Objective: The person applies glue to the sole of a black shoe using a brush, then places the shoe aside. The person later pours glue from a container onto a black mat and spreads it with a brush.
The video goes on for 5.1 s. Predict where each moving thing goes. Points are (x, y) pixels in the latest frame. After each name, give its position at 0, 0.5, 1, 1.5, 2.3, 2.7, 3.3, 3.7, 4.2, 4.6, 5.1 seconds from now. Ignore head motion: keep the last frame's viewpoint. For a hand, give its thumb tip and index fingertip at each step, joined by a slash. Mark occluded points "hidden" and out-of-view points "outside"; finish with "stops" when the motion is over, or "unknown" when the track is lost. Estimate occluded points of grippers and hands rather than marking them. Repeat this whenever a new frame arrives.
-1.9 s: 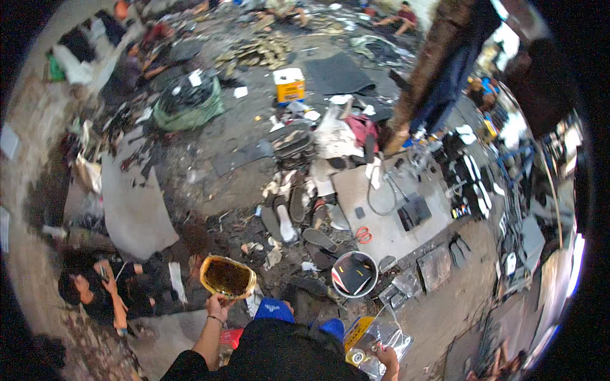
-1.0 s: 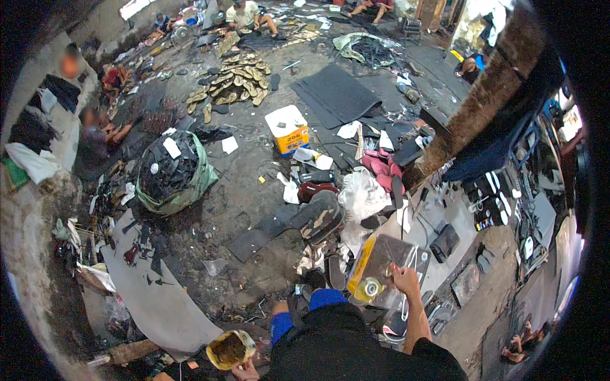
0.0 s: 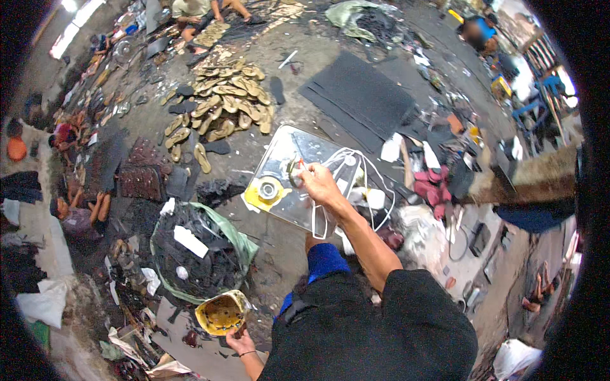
yellow plastic glue tub: (222, 313) (226, 209) (247, 170) stops
square yellow glue can with glue-crusted spout: (300, 178) (279, 140) (286, 137) (286, 137) (286, 137) (286, 139) (263, 145) (244, 141) (226, 147) (217, 150) (216, 150)
small round can cap: (268, 190) (264, 147) (268, 140) hidden hidden hidden hidden hidden hidden hidden hidden
left hand: (231, 331)/(230, 324) (229, 232)/(230, 230) (246, 185)/(244, 184) (248, 195)/(246, 199) (270, 185)/(270, 186) (294, 151)/(293, 152) (271, 166)/(276, 167) (259, 168)/(267, 166) (260, 168)/(269, 162) (262, 167)/(271, 159) (268, 165)/(277, 157)
right hand: (299, 173)/(301, 176) (279, 139)/(282, 142) (269, 149)/(270, 143) (337, 159)/(340, 162) (339, 172)/(340, 171) (311, 126)/(314, 129) (278, 139)/(282, 126) (255, 154)/(249, 130) (243, 163)/(229, 143) (232, 167)/(221, 149) (229, 169)/(218, 153)

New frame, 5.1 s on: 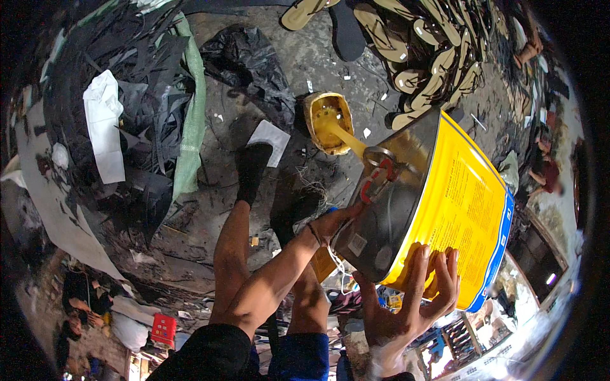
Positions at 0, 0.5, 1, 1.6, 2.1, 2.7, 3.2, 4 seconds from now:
square yellow glue can with glue-crusted spout: (427, 210) (428, 215) (419, 208) (398, 191) (398, 197) (396, 203) (396, 203) (400, 200)
left hand: (357, 205)/(372, 216) (361, 208)/(376, 220) (353, 205)/(367, 216) (370, 209)/(366, 217) (343, 296)/(347, 288) (332, 281)/(335, 276) (349, 282)/(351, 279) (359, 285)/(366, 279)
right hand: (372, 276)/(423, 251) (365, 289)/(416, 262) (372, 276)/(423, 248) (434, 211)/(430, 204) (429, 196)/(424, 191) (427, 202)/(424, 195) stops

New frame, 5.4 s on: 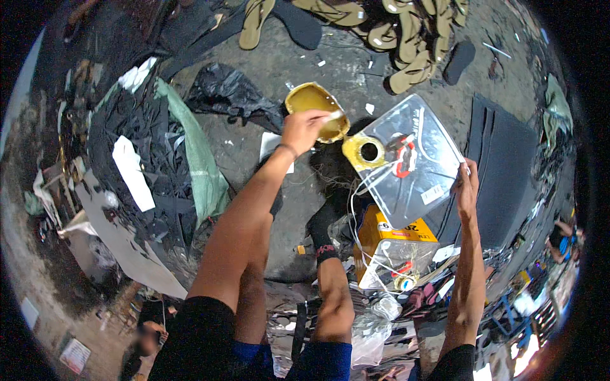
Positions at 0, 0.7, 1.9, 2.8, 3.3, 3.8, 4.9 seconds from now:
square yellow glue can with glue-crusted spout: (407, 160) (401, 167) (454, 179) outside (300, 322) (279, 320) (288, 343)
square yellow glue can with blue-dotted cap: (396, 251) (396, 251) (396, 251) (396, 251) (390, 248) (345, 267) (285, 261)
small round can cap: (335, 115) (240, 106) (383, 171) (272, 336) (253, 303) hidden hidden
left hand: (328, 120)/(328, 116) (220, 117)/(226, 110) (323, 159)/(330, 147) (384, 258)/(395, 253) (366, 251)/(394, 262) (321, 278)/(331, 276) (367, 251)/(369, 237)
right hand: (463, 163)/(457, 162) (457, 167)/(451, 162) (400, 155)/(408, 153) (279, 350)/(279, 348) (264, 305)/(268, 305) (248, 298)/(253, 299) (311, 315)/(320, 316)

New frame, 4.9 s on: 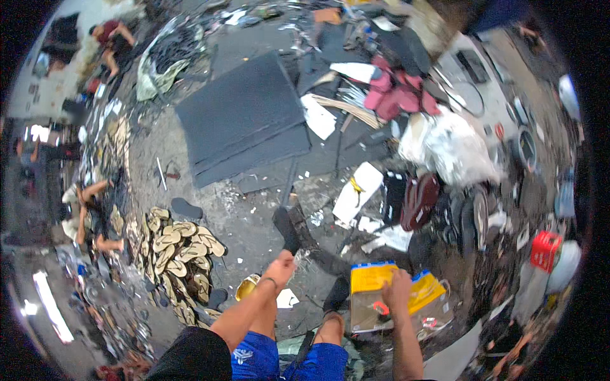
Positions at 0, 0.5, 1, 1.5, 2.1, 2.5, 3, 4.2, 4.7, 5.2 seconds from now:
large black rubber sheet: (243, 119) (243, 119) (243, 119) (236, 110) (207, 86) (199, 84) (190, 92) hidden hidden hidden
large black rubber sheet: hidden hidden hidden hidden (283, 154) (268, 151) (267, 164) (256, 152) (248, 148) (248, 148)
small black rubber offcut: hidden hidden hidden hidden hidden hidden hidden (326, 84) (313, 71) (284, 74)
left hand: (297, 264)/(293, 260) (264, 170)/(262, 184) (264, 164)/(259, 182) (260, 164)/(255, 184) (248, 161)/(261, 166) (233, 154)/(241, 159) (234, 200)/(239, 209) (239, 229)/(244, 233) (264, 173)/(261, 172) (274, 66)/(267, 73)
right hand: (387, 284)/(394, 272) (270, 147)/(262, 134) (268, 144)/(258, 128) (271, 133)/(261, 127) (232, 55)/(226, 57) (213, 79)/(208, 82) (203, 67)/(196, 66) (305, 110)/(315, 106) (315, 68)/(315, 68) (277, 68)/(282, 63)

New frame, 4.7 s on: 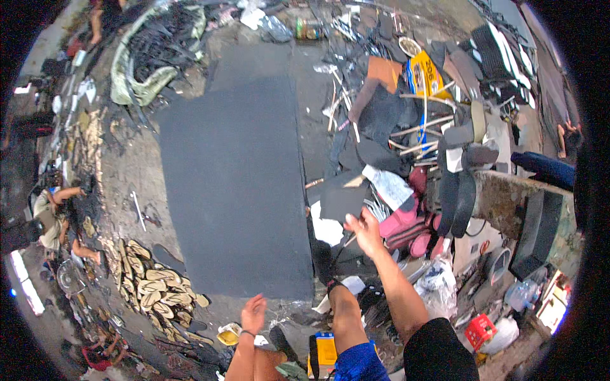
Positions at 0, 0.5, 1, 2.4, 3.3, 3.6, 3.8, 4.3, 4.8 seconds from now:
small black rubber offcut: (341, 195) (314, 260) (336, 199) hidden hidden hidden hidden hidden hidden
left hand: (264, 303)/(259, 294) (309, 270)/(292, 243) (228, 282)/(228, 277) (188, 121)/(197, 129) (77, 179)/(79, 179) (85, 187)/(87, 187) (88, 182)/(90, 179) (53, 157)/(54, 159) (70, 149)/(68, 145)
right hand: (348, 217)/(348, 209) (313, 283)/(318, 263) (333, 204)/(345, 182) (277, 42)/(280, 33) (162, 49)/(168, 48) (93, 69)/(95, 68) (74, 87)/(72, 86) (65, 126)/(67, 125) (74, 144)/(78, 142)

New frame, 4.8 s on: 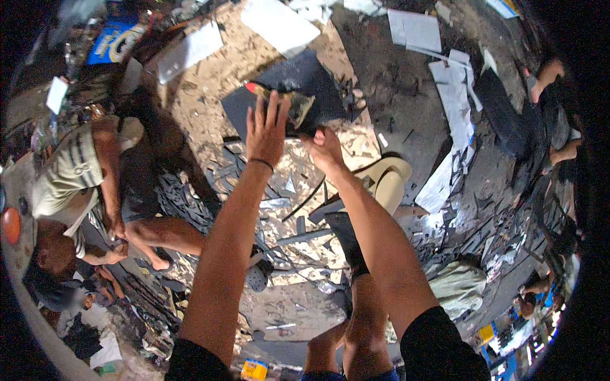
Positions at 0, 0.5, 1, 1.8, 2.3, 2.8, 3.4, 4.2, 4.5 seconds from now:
small square black rubber mat: (286, 93) (286, 87) (299, 77) (223, 91) (295, 188) (295, 188) (297, 196) (264, 124) (248, 132)
glue brush with red-tipped handle: (286, 102) (286, 90) (295, 83) hidden hidden hidden hidden (310, 200) (310, 200)
yellow plastic glue tub: hidden hidden (274, 104) (274, 104) (274, 104) (281, 110) (272, 122) hidden hidden
black glue-stained scraper pad: hidden (310, 120) (318, 117) (329, 110) (329, 108) (329, 103) (468, 157) (426, 166) (391, 212)
left hand: (277, 124)/(285, 98) (269, 120)/(286, 92) (258, 91)/(277, 80) (187, 115)/(195, 113) (287, 180)/(280, 171) (293, 141)/(294, 144) (288, 187)/(268, 166) (247, 146)/(244, 147) (308, 210)/(297, 183)
right hand: (298, 135)/(308, 130) (311, 126)/(317, 123) (318, 133)/(322, 129) (329, 121)/(336, 123) (326, 122)/(334, 139) (335, 114)/(340, 130) (473, 163)/(469, 175) (428, 187)/(417, 194) (395, 245)/(395, 239)

